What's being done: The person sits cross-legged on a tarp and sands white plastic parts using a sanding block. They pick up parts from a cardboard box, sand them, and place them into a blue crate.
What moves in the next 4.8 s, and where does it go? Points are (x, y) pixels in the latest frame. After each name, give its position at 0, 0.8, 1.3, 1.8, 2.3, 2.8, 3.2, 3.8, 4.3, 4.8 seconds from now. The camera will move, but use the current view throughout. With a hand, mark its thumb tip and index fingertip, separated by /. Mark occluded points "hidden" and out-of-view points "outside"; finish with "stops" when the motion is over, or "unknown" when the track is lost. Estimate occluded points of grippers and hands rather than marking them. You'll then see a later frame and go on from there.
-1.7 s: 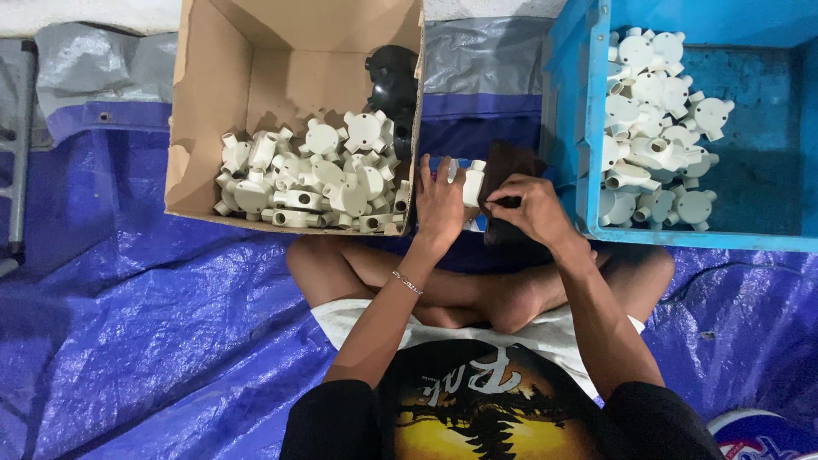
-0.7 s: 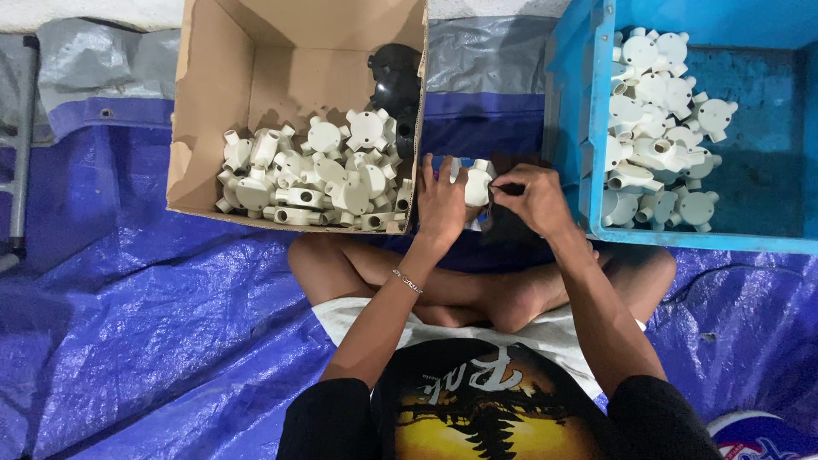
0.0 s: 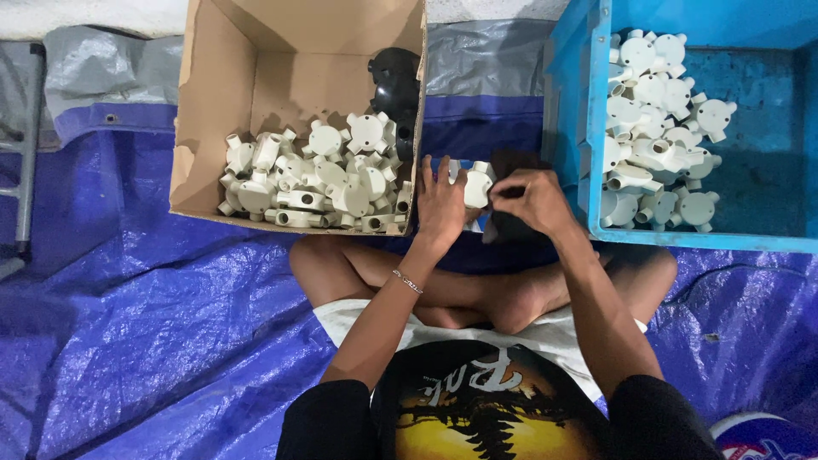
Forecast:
dark brown sanding cloth: (514, 193) (515, 193) (506, 188) (505, 188) (498, 184) (484, 169) (486, 169) (492, 176) (492, 169) (499, 177)
left hand: (478, 207)/(462, 173) (482, 209)/(464, 169) (474, 217)/(479, 176) (478, 219)/(474, 177) (473, 214)/(463, 174) stops
right hand: (488, 201)/(490, 191) (491, 206)/(494, 198) (489, 190)/(490, 182) (479, 190)/(478, 187) (478, 201)/(474, 200) (482, 213)/(481, 211) (487, 206)/(485, 205) (475, 192)/(475, 197) stops

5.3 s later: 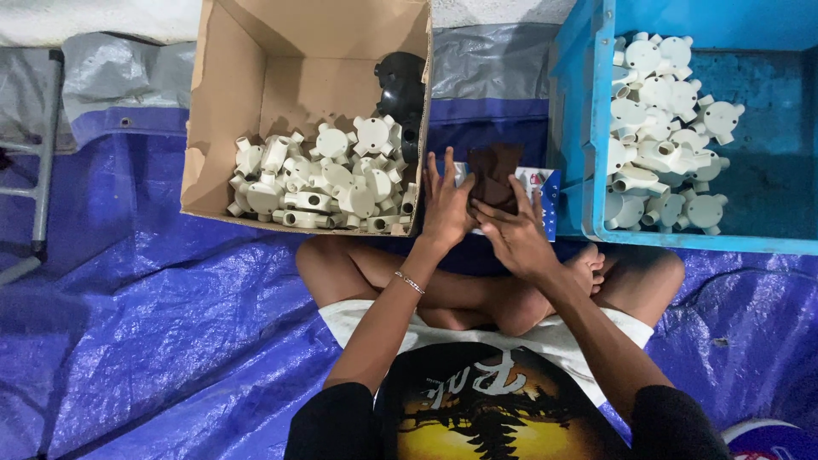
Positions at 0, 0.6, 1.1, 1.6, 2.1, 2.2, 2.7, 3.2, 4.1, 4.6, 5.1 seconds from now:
dark brown sanding cloth: (495, 175) (520, 182) (517, 180) (498, 183) (490, 184) (492, 181) (511, 185) (494, 185) (494, 181) (496, 183) (503, 176)
left hand: (479, 213)/(474, 177) (494, 225)/(479, 177) (487, 217)/(480, 176) (485, 218)/(477, 175) (487, 217)/(477, 179) (492, 224)/(478, 179) (495, 222)/(480, 175) (484, 220)/(474, 174) (486, 215)/(478, 177) (492, 219)/(478, 176) (481, 207)/(479, 180)
right hand: (481, 224)/(473, 214) (515, 200)/(500, 191) (507, 200)/(494, 190) (495, 212)/(503, 173) (494, 225)/(500, 189) (510, 219)/(519, 184) (510, 210)/(526, 174) (492, 208)/(507, 170) (501, 192)/(520, 158) (499, 186)/(520, 151) (510, 181)/(529, 149)

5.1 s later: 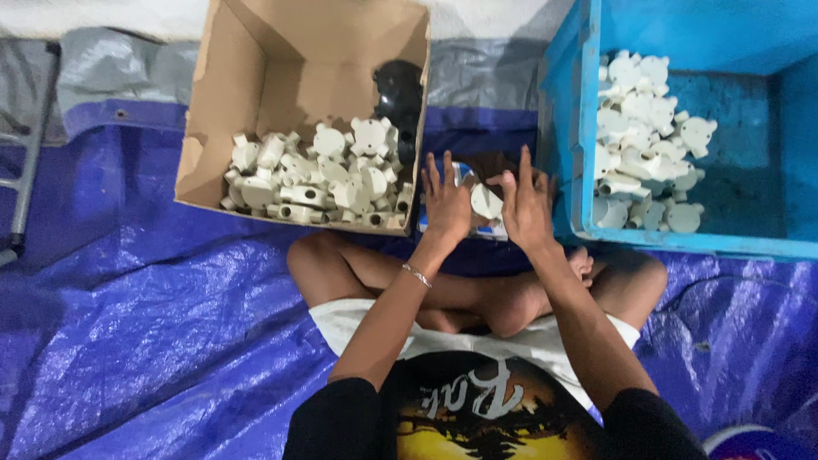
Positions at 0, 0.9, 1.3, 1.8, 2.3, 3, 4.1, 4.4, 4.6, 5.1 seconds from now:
dark brown sanding cloth: (498, 174) (489, 180) (558, 203) (503, 208) (508, 202) (491, 205) (494, 208) stops
left hand: (476, 205)/(474, 180) (495, 219)/(471, 174) (490, 226)/(470, 179) (486, 225)/(469, 177) (486, 219)/(471, 177) (479, 223)/(469, 179) (484, 229)/(473, 176) (480, 230)/(482, 178) (471, 209)/(483, 179) (475, 228)/(486, 179)
right hand: (505, 178)/(523, 148) (511, 228)/(499, 206) (590, 199)/(598, 158) (514, 182)/(508, 162) (494, 210)/(498, 198) (475, 221)/(478, 210) (481, 220)/(480, 216) (486, 225)/(479, 216) (479, 213)/(473, 207) (481, 220)/(472, 216)

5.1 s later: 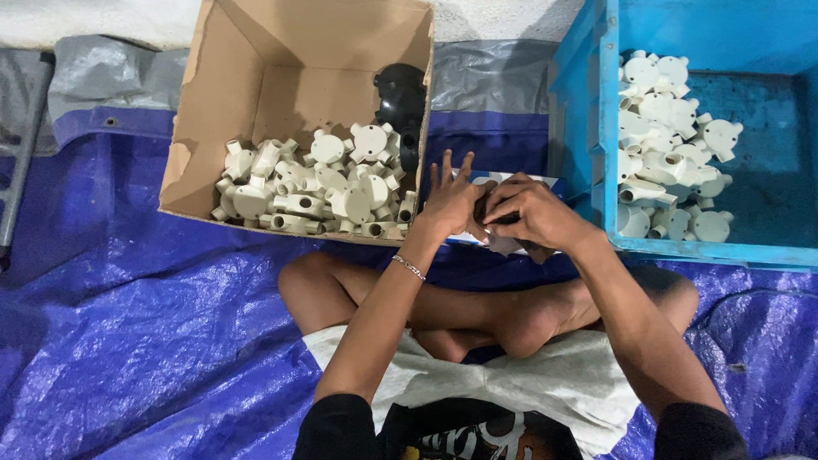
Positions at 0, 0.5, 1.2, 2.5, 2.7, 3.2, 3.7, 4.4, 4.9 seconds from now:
white plastic junction box: (487, 210) (483, 209) (488, 211) (495, 210) (497, 213) (503, 205) (497, 212) (487, 210) (491, 204)
dark brown sanding cloth: (506, 218) (499, 220) (511, 216) (514, 220) (527, 222) (538, 228) (533, 226) (519, 219) (506, 214)
left hand: (482, 239)/(493, 185) (473, 228)/(484, 187) (487, 241)/(492, 183) (489, 238)/(489, 182) (490, 240)/(488, 179) (512, 231)/(487, 198) (490, 205)/(474, 202) (485, 226)/(487, 181) (489, 234)/(489, 180)
right hand: (489, 230)/(480, 225) (481, 222)/(473, 214) (496, 209)/(496, 203) (498, 229)/(495, 227) (516, 227)/(515, 223) (542, 227)/(541, 223) (528, 221)/(528, 219) (483, 206)/(485, 173) (487, 218)/(493, 169)

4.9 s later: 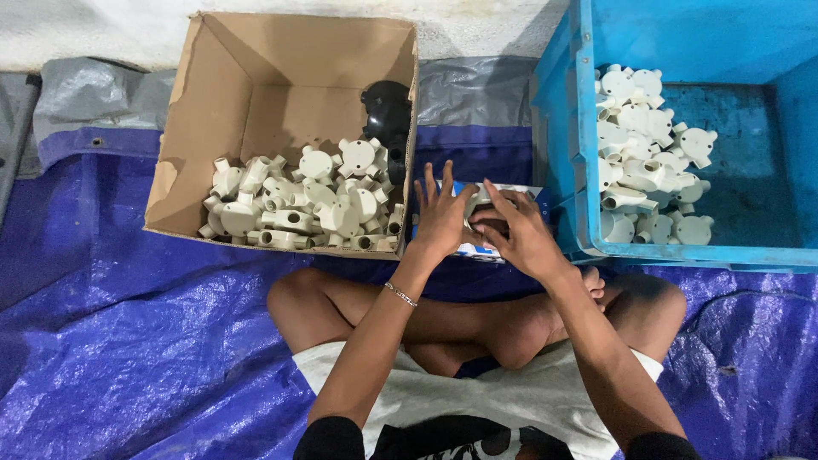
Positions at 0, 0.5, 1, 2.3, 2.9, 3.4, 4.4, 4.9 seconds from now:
right hand: (476, 229)/(480, 180) (477, 221)/(479, 177) (485, 208)/(483, 175) (477, 222)/(478, 211) (486, 229)/(485, 219) (492, 226)/(490, 215) (490, 232)/(489, 223) (490, 234)/(489, 222)

